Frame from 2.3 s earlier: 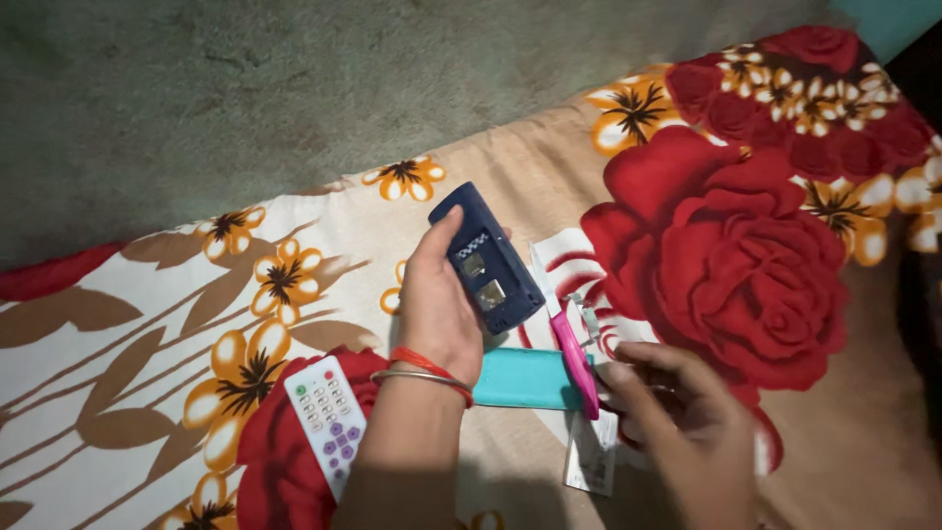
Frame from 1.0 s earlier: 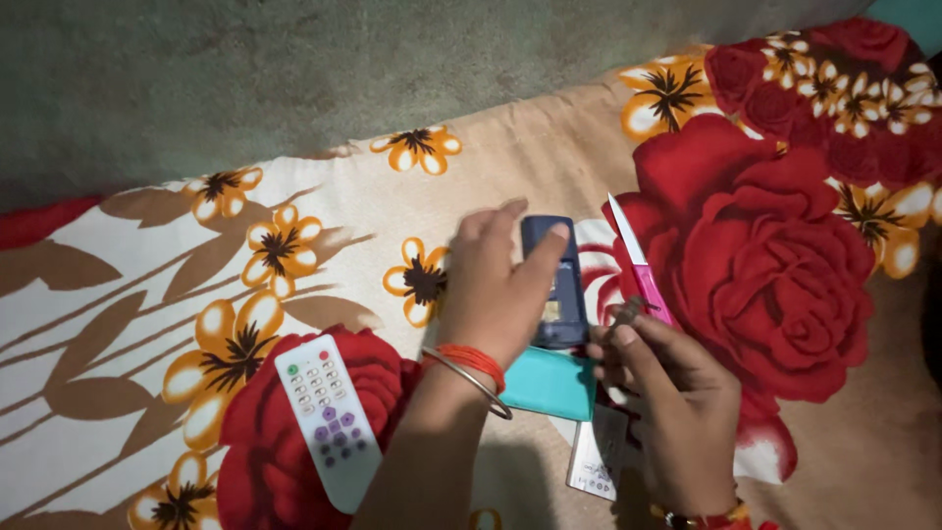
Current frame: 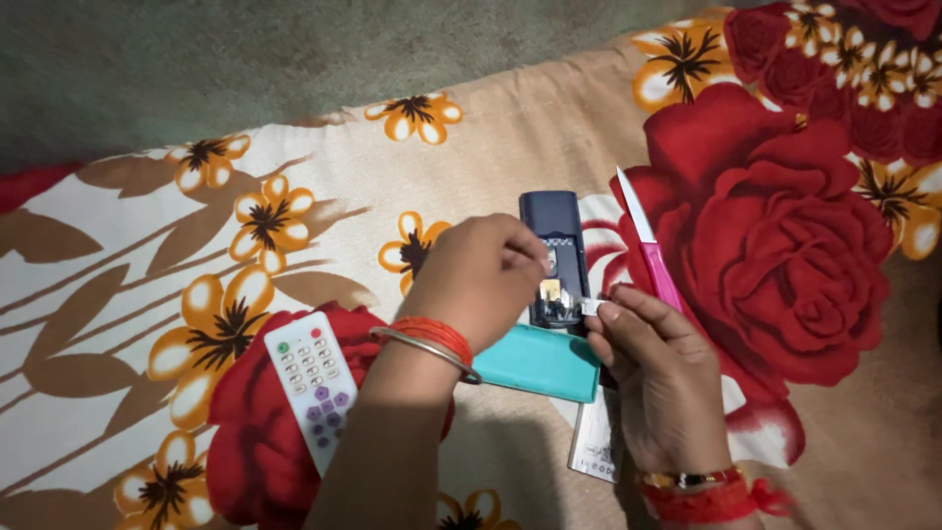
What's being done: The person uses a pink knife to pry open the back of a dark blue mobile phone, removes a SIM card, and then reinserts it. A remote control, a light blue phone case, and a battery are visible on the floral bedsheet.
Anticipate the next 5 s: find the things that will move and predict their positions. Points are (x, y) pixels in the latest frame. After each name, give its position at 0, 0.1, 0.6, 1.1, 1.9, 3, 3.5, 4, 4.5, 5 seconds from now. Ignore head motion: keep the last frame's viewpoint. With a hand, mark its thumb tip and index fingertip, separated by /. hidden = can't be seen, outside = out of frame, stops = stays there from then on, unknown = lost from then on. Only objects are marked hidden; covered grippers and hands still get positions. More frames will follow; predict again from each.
small thin metal blade: (592, 306) (594, 299) (588, 298) (575, 309) (573, 312) (566, 324) (565, 322) (582, 317) (584, 316) (580, 304)
left hand: (546, 265)/(544, 258) (526, 259)/(514, 283) (559, 282)/(528, 308) (562, 263)/(536, 271) (547, 299)/(535, 284) (538, 304)/(533, 307) (539, 307)/(527, 309) (560, 304)/(559, 297) (561, 305)/(558, 300) (562, 291)/(564, 292)
right hand: (622, 313)/(619, 294) (619, 310)/(619, 293) (627, 302)/(622, 291) (611, 309)/(604, 298) (607, 318)/(606, 307) (594, 336)/(596, 323) (598, 329)/(606, 317) (612, 322)/(611, 311) (615, 318)/(614, 301) (609, 300)/(593, 311)

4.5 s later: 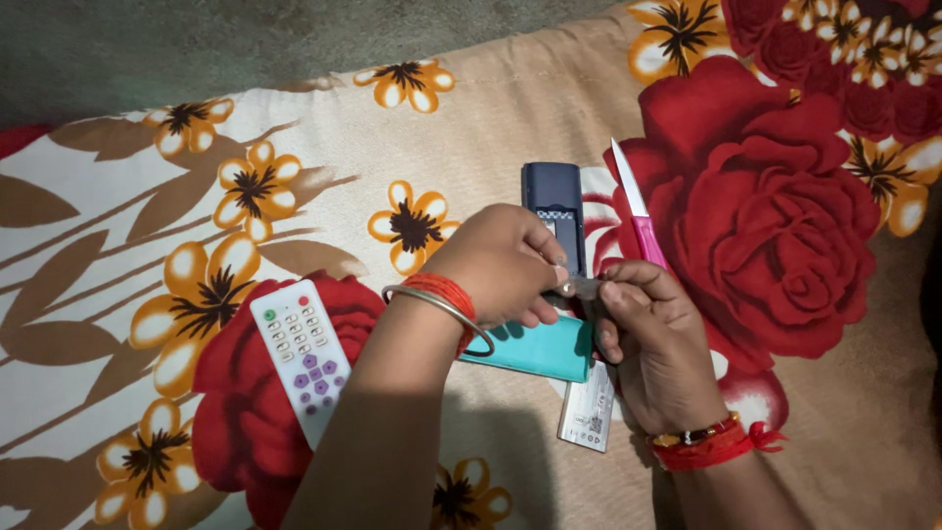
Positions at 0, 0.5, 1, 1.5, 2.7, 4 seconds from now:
right hand: (614, 289)/(613, 273) (609, 272)/(593, 283) (605, 276)/(598, 291) (584, 294)/(585, 290) (589, 293)/(578, 290) (596, 289)/(591, 300)

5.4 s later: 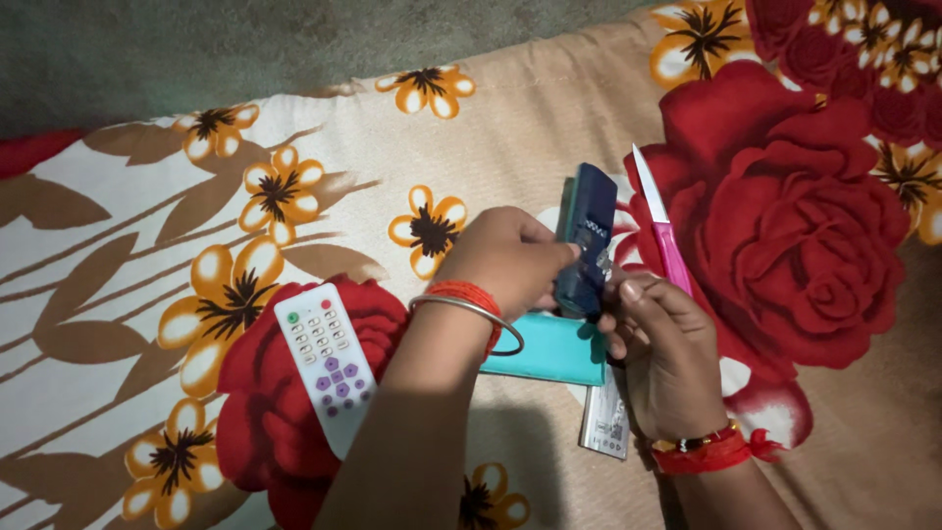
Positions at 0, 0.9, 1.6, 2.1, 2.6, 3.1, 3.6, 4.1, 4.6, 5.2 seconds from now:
small thin metal blade: (609, 274) (607, 282) (573, 298) (574, 296) (572, 294) (570, 293) (566, 298) (568, 300) (564, 305) (559, 294)
left hand: (576, 250)/(560, 260) (542, 246)/(536, 250) (555, 279)/(564, 270) (556, 289)/(563, 275) (544, 283)/(553, 283) (551, 270)/(543, 277) (541, 277)/(551, 278) (540, 283)/(550, 290) (535, 257)/(543, 269) (541, 285)/(539, 284)
right hand: (635, 290)/(621, 294) (624, 302)/(608, 304) (595, 309)/(591, 293) (590, 314)/(592, 293) (591, 314)/(593, 298) (586, 313)/(587, 295) (583, 317)/(586, 301) (581, 316)/(584, 306) (579, 317)/(579, 310) (579, 301)/(577, 297)

